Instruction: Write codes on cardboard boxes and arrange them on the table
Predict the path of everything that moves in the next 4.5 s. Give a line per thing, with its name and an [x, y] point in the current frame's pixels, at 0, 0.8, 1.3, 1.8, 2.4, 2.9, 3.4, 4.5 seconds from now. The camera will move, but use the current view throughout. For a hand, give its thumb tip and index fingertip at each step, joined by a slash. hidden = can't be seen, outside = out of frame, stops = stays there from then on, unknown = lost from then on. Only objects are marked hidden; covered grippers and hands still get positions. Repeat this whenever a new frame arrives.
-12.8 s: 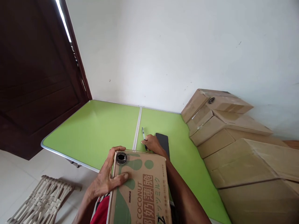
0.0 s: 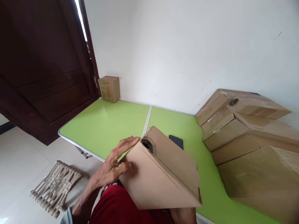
black and clear marker pen: hidden [152, 139] [152, 139] [152, 139] [193, 149] [200, 166] [216, 201] [157, 144]
plain cardboard box with corner hole: [161, 171] [149, 200] [152, 212] [159, 214] [158, 212] outside outside [157, 200]
left hand: [132, 164]/[140, 140] [130, 166]/[145, 168] outside/[160, 184] outside/[159, 190] outside/[153, 181] outside/[154, 184] outside/[154, 183] outside/[149, 177]

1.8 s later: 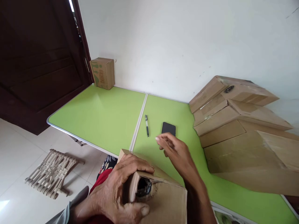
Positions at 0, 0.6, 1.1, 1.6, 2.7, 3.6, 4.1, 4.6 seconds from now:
black and clear marker pen: [147, 126] [189, 134] [197, 149] [216, 184] [155, 130] stops
smartphone in clear case: [169, 129] [169, 129] [169, 129] [169, 129] [168, 132] hidden hidden [219, 167]
plain cardboard box with corner hole: [156, 196] [154, 194] [150, 208] [158, 204] [154, 184] [153, 188] [127, 188] [148, 192]
left hand: [153, 214]/[156, 175] outside/[150, 166] outside/[151, 168] outside/[151, 167] [142, 216]/[147, 162] [144, 217]/[145, 162] [142, 213]/[140, 159] [132, 203]/[137, 159]
right hand: [156, 137]/[157, 143] [168, 134]/[169, 136] unknown

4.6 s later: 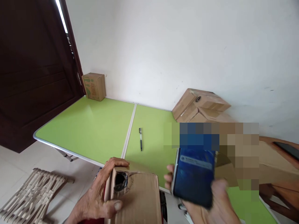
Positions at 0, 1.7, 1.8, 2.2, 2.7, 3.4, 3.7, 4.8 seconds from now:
smartphone in clear case: [196, 167] [162, 145] stops
plain cardboard box with corner hole: [135, 196] [129, 175] [123, 166] [106, 132] [92, 117] [92, 94] [90, 93] [88, 93]
clear-taped cardboard box: [243, 159] [243, 159] [243, 159] [243, 159] [243, 159] hidden hidden [263, 163]
left hand: [121, 208]/[127, 166] [103, 168]/[108, 154] [100, 164]/[101, 152] [89, 155]/[97, 145] [102, 134]/[76, 122] [99, 102]/[81, 95] [97, 101]/[82, 97] [221, 148]/[208, 132]

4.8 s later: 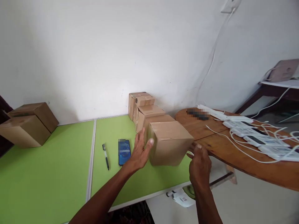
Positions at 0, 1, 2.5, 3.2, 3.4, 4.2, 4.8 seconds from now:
clear-taped cardboard box: [168, 142] [137, 165] outside outside outside outside outside
left hand: [152, 140]/[145, 129] [115, 184]/[112, 157] [57, 213]/[78, 177] [35, 208]/[56, 205] unknown

